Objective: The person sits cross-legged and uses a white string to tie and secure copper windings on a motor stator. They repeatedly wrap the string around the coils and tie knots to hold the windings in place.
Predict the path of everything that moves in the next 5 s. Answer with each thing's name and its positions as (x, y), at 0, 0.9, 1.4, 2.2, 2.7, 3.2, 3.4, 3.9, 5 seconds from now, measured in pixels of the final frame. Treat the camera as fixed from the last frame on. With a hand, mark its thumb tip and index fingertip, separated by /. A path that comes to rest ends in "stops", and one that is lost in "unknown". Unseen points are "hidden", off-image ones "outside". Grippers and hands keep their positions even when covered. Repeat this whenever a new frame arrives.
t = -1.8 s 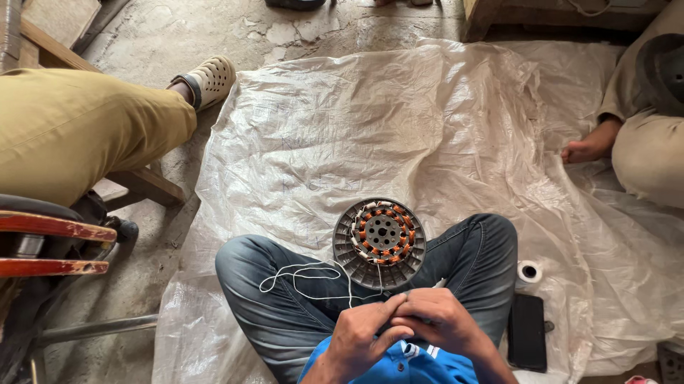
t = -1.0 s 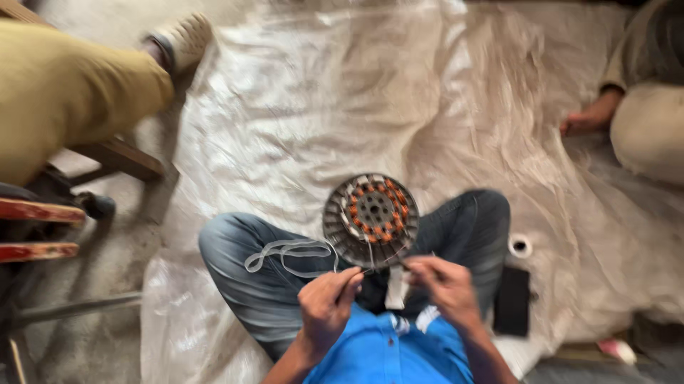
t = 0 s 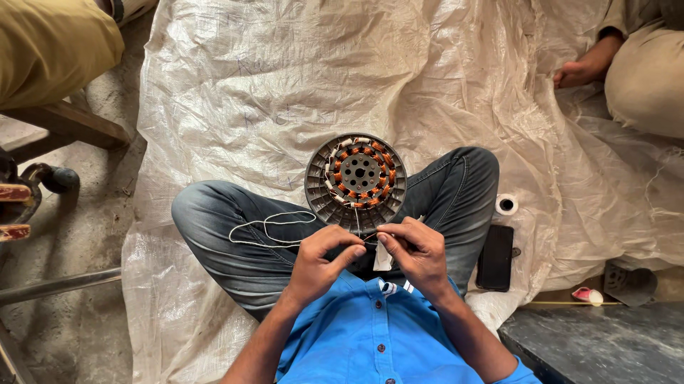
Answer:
white string: (286, 222) (281, 224) (278, 225) (278, 226) (278, 226) (338, 258) (337, 261) (301, 255) (350, 222)
thin copper wire needle: (370, 236) (369, 202) (363, 200) (357, 202) (358, 201) hidden hidden hidden hidden
left hand: (362, 248)/(360, 242) (368, 220)/(356, 218) (356, 219)/(348, 213) (366, 220)/(362, 211) (364, 227)/(359, 221) (377, 249)/(376, 247) (385, 269)/(385, 267) (347, 246)/(352, 247) (345, 236)/(357, 243)
right hand: (381, 237)/(381, 227) (384, 203)/(387, 197) (374, 194)/(375, 189) (363, 197)/(364, 188) (364, 198)/(366, 184) (346, 338)/(335, 322) (367, 296)/(364, 273) (360, 244)/(356, 237) (387, 233)/(395, 227)

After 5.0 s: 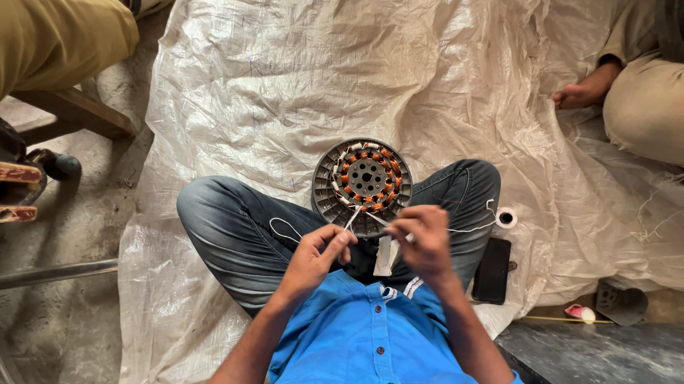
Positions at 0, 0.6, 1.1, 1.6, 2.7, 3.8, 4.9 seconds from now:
white string: (355, 219) (360, 224) (364, 208) (358, 208) (361, 192) (393, 221) (369, 236)
left hand: (349, 232)/(359, 239) (345, 245)/(365, 243) (352, 151)/(348, 142) (356, 222)/(350, 204) (357, 218)/(361, 204) (367, 215)/(370, 199) (366, 216)/(364, 209)
right hand: (389, 232)/(397, 227) (370, 247)/(367, 235) (366, 239)/(367, 232) (360, 235)/(362, 228) (371, 183)/(375, 169) (406, 232)/(418, 215) (375, 267)/(375, 276)

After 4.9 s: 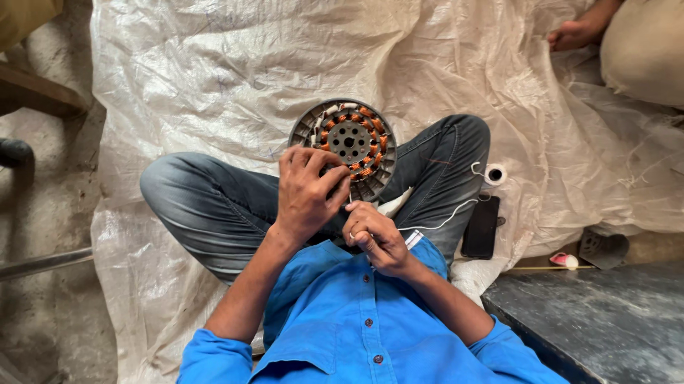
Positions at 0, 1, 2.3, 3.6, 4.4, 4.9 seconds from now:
white string: (352, 203) (350, 216) (346, 194) (354, 208) (402, 218) (403, 219)
thin copper wire needle: hidden hidden (358, 210) (352, 165) (346, 166) (345, 166)
left hand: (347, 180)/(345, 173) (376, 271)/(372, 264) (347, 211)/(349, 213) (346, 194)/(340, 181) (348, 191)/(349, 179) (350, 194)/(348, 184)
right hand: (358, 236)/(359, 243) (420, 177)/(431, 161) (367, 208)/(371, 200) (358, 153)/(361, 150) (350, 163)/(352, 152) (348, 163)/(351, 152)

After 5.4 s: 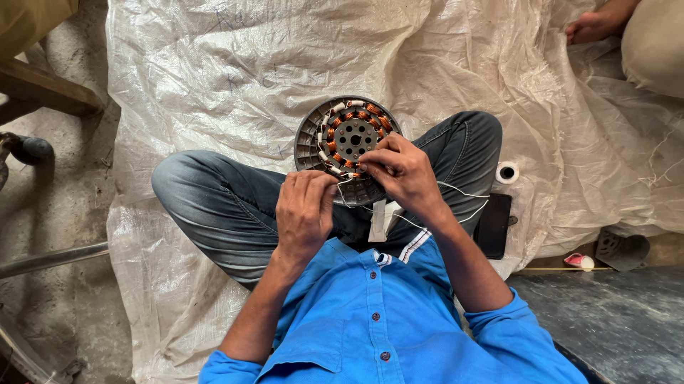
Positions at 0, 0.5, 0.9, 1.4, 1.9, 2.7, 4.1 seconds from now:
white string: (347, 203) (408, 221) (361, 195) (345, 251) (380, 235) (396, 191) (367, 190)
left hand: (339, 186)/(336, 179) (347, 200)/(359, 189) (360, 217)/(359, 208) (388, 252)/(395, 250) (397, 311)/(409, 315) (363, 272)/(384, 284) (328, 209)/(352, 216)
right hand: (363, 168)/(362, 157) (361, 168)/(360, 156) (366, 187)/(366, 164) (351, 370)/(329, 359) (378, 223)/(380, 216) (521, 228)/(505, 235) (393, 200)/(405, 180)

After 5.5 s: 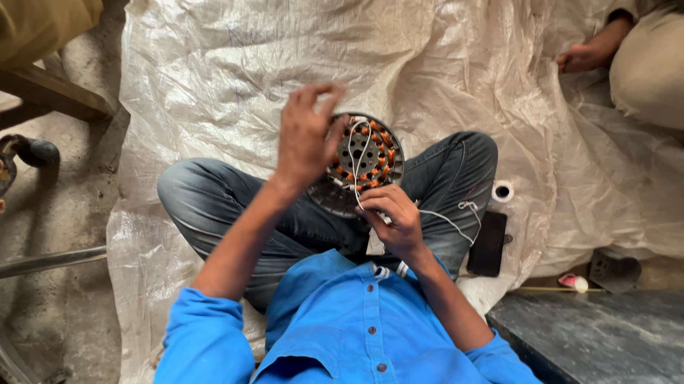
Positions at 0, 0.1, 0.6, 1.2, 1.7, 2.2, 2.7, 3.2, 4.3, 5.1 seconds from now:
white string: (359, 198) (360, 184) (363, 188) (366, 190) (365, 186) (362, 189) (396, 239) (361, 197) (365, 202) (390, 244)
left hand: (349, 116)/(346, 90) (349, 133)/(355, 119) (352, 190)/(351, 179) (356, 191)/(357, 180) (352, 191)/(360, 179) (355, 189)/(358, 176) (353, 188)/(357, 176) (355, 189)/(356, 176) (343, 188)/(359, 179) (367, 235)/(373, 226)
right hand: (360, 210)/(364, 205) (363, 206)/(368, 201) (363, 207)/(368, 201) (361, 168)/(365, 165) (356, 154)/(363, 149) (361, 203)/(371, 192) (401, 253)/(409, 235) (359, 209)/(365, 203) (358, 249)/(366, 247) (473, 178)/(481, 173)

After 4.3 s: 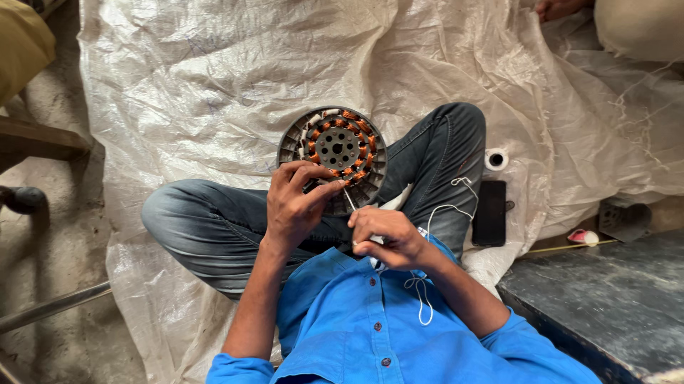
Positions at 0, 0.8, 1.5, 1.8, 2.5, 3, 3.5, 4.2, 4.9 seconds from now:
white string: (352, 205) (385, 241) (390, 252) (401, 262) (386, 246) (387, 247) (344, 222) (360, 232) (355, 232)
thin copper wire needle: hidden hidden hidden hidden (350, 220) (345, 215) (352, 231) (354, 197) (349, 173)
left hand: (329, 192)/(342, 181) (362, 235)/(365, 226) (371, 249)/(370, 240) (383, 246)/(384, 227) (323, 226)/(326, 216) (326, 222)/(326, 211) (353, 235)/(342, 235) (337, 217)/(345, 219) (337, 210)/(334, 214)
right hand: (353, 254)/(360, 250) (462, 154)/(470, 147) (453, 172)/(460, 157) (413, 236)/(404, 229) (398, 226)/(389, 220) (401, 206)/(404, 198) (361, 244)/(358, 228) (366, 199)/(368, 194) (354, 163)/(357, 163)

